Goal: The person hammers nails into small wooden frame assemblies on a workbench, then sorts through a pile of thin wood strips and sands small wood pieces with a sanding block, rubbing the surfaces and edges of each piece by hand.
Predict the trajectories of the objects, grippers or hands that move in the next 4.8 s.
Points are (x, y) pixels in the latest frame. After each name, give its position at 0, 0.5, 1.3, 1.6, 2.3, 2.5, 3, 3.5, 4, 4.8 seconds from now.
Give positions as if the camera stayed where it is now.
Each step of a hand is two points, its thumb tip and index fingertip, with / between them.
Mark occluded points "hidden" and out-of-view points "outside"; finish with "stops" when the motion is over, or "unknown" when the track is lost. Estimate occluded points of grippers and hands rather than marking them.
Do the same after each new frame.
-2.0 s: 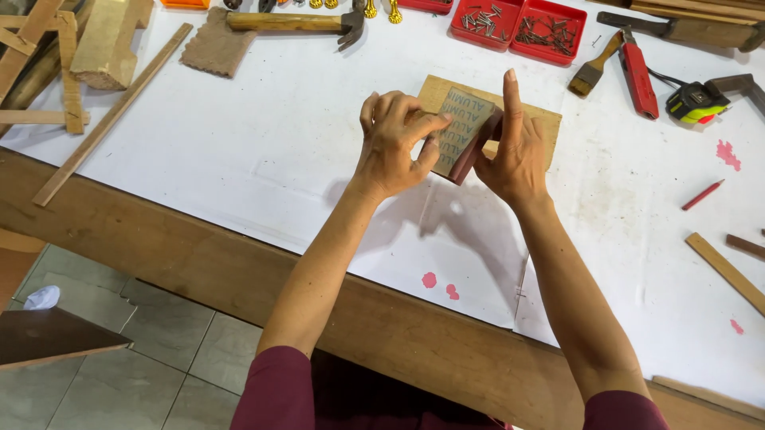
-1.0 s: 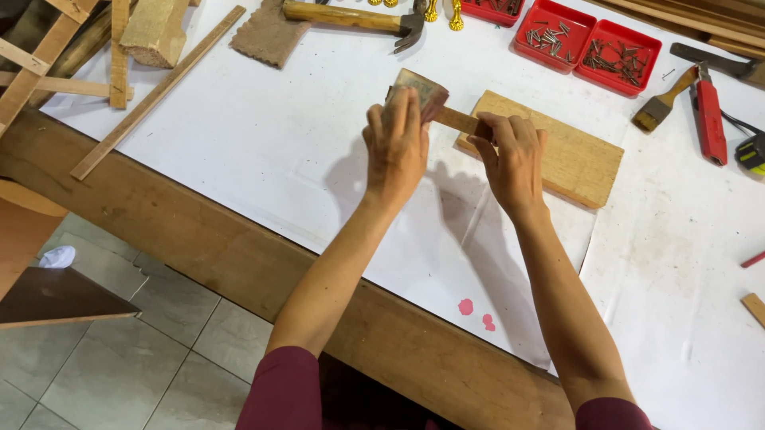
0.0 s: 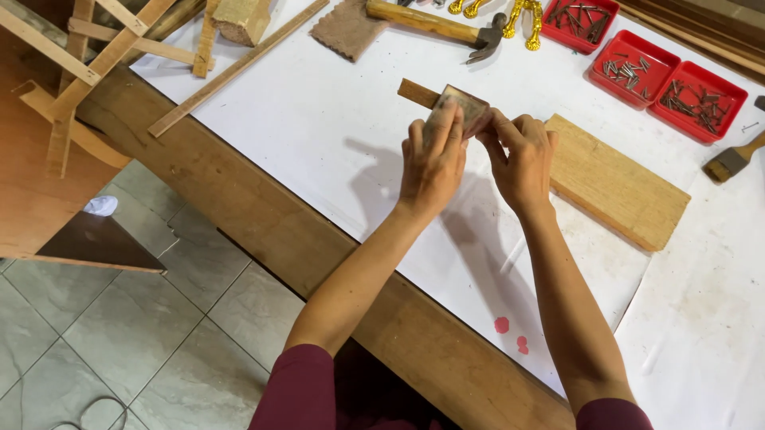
folded sandpaper: (460, 113) (369, 99) (313, 112) (278, 117) (272, 132) (239, 133) (318, 116) (317, 110) (389, 112) (414, 138)
short flat wood strip: (469, 115) (413, 113) (331, 113) (306, 121) (287, 132) (301, 129) (333, 119) (372, 117) (390, 114) (425, 117)
left hand: (455, 140)/(447, 105) (385, 132)/(370, 96) (325, 137)/(298, 106) (292, 138)/(265, 113) (291, 152)/(262, 129) (264, 150)/(240, 129) (334, 140)/(313, 112) (337, 128)/(317, 104) (402, 136)/(387, 107) (389, 117)/(393, 112)
right hand: (480, 133)/(489, 110) (430, 128)/(429, 113) (340, 127)/(344, 110) (314, 127)/(315, 115) (296, 135)/(298, 129) (314, 130)/(318, 126) (345, 126)/(349, 118) (379, 124)/(394, 108) (410, 128)/(408, 91) (435, 137)/(422, 112)

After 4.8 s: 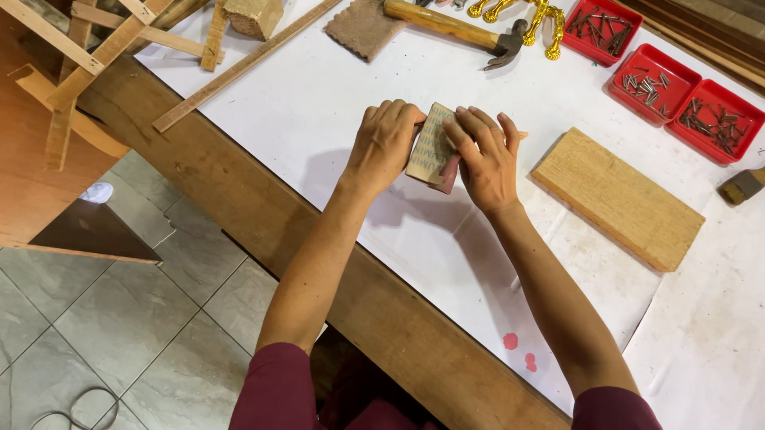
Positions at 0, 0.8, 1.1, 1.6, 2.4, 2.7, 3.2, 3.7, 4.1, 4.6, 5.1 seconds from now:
folded sandpaper: (436, 148) (464, 141) (486, 144) (521, 152) (592, 166) (621, 178) (635, 210) (734, 255) (755, 284) outside outside
short flat wood strip: (449, 128) (447, 126) (465, 129) (505, 127) (569, 143) (593, 154) (639, 187) (707, 221) (746, 254) outside outside
left hand: (411, 125)/(417, 120) (419, 125)/(422, 123) (429, 126)/(432, 125) (464, 128)/(473, 128) (529, 139)/(532, 144) (547, 147)/(550, 152) (614, 183)/(622, 189) (656, 205)/(658, 210) (694, 233)/(707, 241) (755, 272)/outside outside
right hand: (457, 148)/(447, 122) (468, 141)/(464, 112) (494, 143)/(489, 115) (527, 152)/(529, 122) (595, 170)/(609, 137) (626, 184)/(638, 153) (638, 209)/(655, 183) (736, 254)/(763, 230) outside outside outside

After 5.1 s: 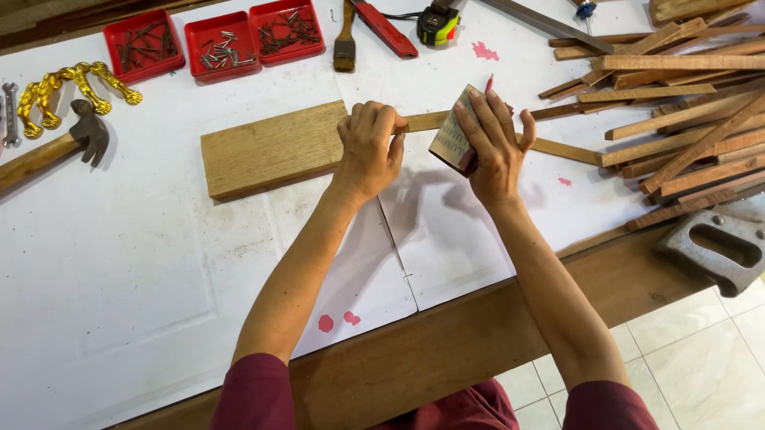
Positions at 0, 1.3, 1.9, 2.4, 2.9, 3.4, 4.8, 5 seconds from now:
folded sandpaper: (460, 131) (587, 143) (605, 156) (582, 159) (585, 150) (589, 119) (515, 106) (491, 104)
short flat wood strip: (433, 121) (560, 124) (578, 132) (571, 141) (590, 143) (608, 144) (542, 118) (524, 118)
left hand: (400, 142)/(402, 130) (518, 129)/(522, 125) (543, 133)/(545, 129) (555, 134)/(561, 134) (592, 149)/(565, 135) (565, 116)/(560, 112) (521, 135)/(513, 92) (495, 126)/(482, 93)
right hand: (472, 127)/(459, 105) (582, 136)/(593, 117) (606, 151)/(611, 132) (589, 154)/(590, 136) (583, 148)/(616, 107) (587, 146)/(677, 104) (544, 126)/(549, 124) (520, 126)/(531, 121)

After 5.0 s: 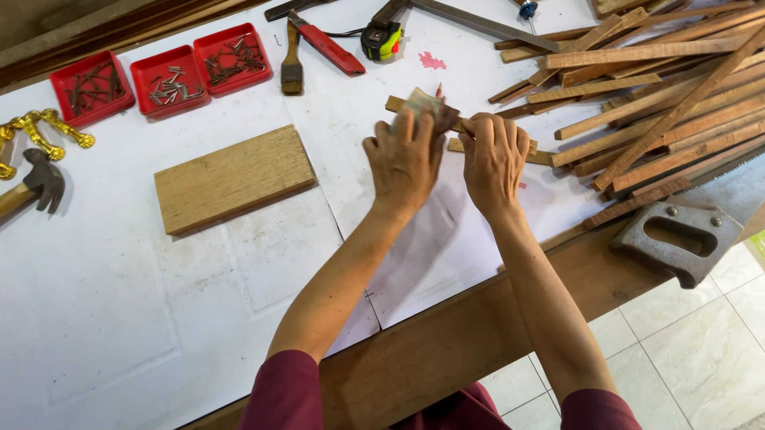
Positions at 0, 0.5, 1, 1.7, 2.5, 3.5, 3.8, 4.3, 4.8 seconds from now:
folded sandpaper: (428, 115) (371, 115) (341, 133) (289, 158) (196, 195) (91, 273) (83, 284) (47, 301) (19, 331)
short flat wood strip: (461, 124) (422, 131) (364, 134) (296, 160) (201, 200) (42, 303) (21, 321) (25, 314) outside
left hand: (436, 135)/(417, 104) (394, 141)/(379, 116) (351, 150)/(328, 128) (304, 175)/(278, 153) (229, 212)/(194, 195) (129, 284)/(93, 279) (115, 298)/(82, 293) (93, 310)/(57, 308) (79, 341)/(7, 344)
right hand: (459, 132)/(468, 127) (427, 138)/(439, 115) (373, 137)/(378, 114) (315, 159)/(314, 145) (243, 185)/(240, 183) (116, 268)/(105, 267) (100, 281)/(87, 282) (105, 273)/(95, 272) (84, 294)/(70, 294)

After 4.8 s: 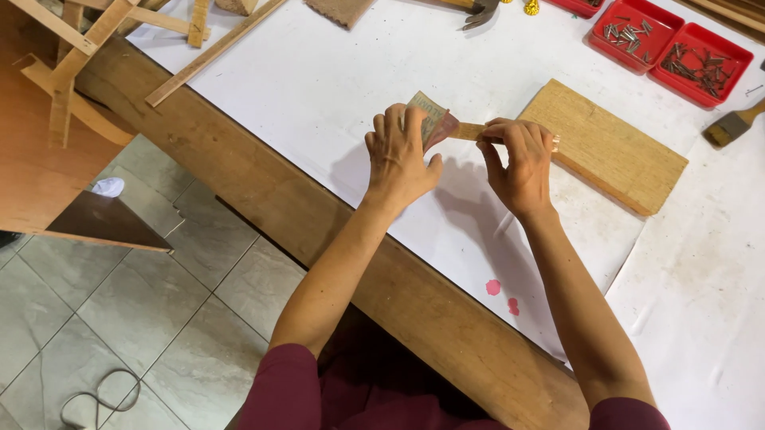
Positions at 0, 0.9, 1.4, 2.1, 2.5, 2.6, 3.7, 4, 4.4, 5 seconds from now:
folded sandpaper: (430, 119) (283, 123) (222, 86) (211, 73) (217, 71) (228, 72) (459, 101) (531, 123) (645, 170) outside
short flat wood strip: (478, 133) (292, 114) (205, 58) (198, 41) (204, 45) (208, 39) (229, 68) (229, 68) (229, 68) hidden
left hand: (433, 158)/(423, 121) (300, 150)/(273, 103) (240, 113)/(202, 63) (224, 94)/(188, 53) (233, 94)/(197, 52) (238, 89)/(205, 47) (459, 130)/(463, 83) (523, 155)/(535, 102) (613, 196)/(640, 147) outside
right hand: (483, 141)/(488, 136) (330, 125)/(314, 112) (254, 83)/(238, 71) (246, 72)/(228, 61) (251, 77)/(234, 55) (260, 77)/(239, 50) (472, 128)/(480, 92) (533, 155)/(549, 124) (628, 204)/(657, 173) outside

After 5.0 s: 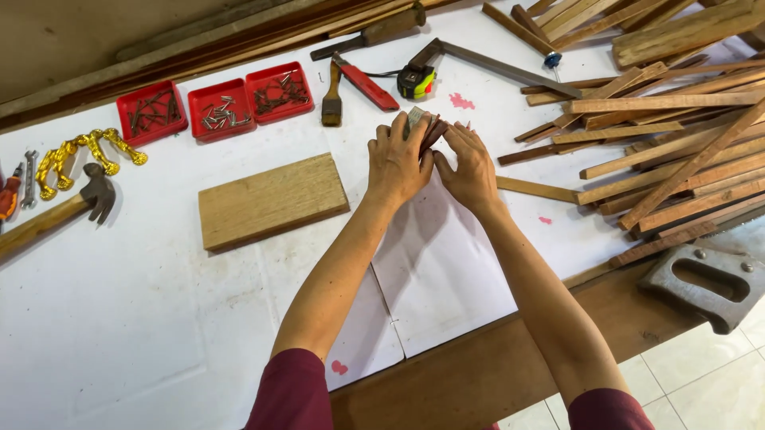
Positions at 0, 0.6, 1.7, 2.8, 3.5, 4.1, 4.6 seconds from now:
folded sandpaper: (423, 129) (455, 110) (443, 115) stops
long pale wood strip: (675, 103) (675, 103) (675, 103) (700, 93) (703, 72) (674, 81) (725, 75)
left hand: (426, 155)/(427, 116) (454, 138)/(455, 105) (629, 137)/(649, 111) (588, 129)/(595, 131) (629, 108)/(645, 100) (589, 112)/(596, 95) (623, 131)/(625, 123)
right hand: (437, 156)/(440, 127) (466, 138)/(478, 107) (637, 148)/(662, 113) (642, 148)/(645, 128) (658, 141)/(655, 136) (641, 135)/(640, 124) (657, 131)/(639, 117)

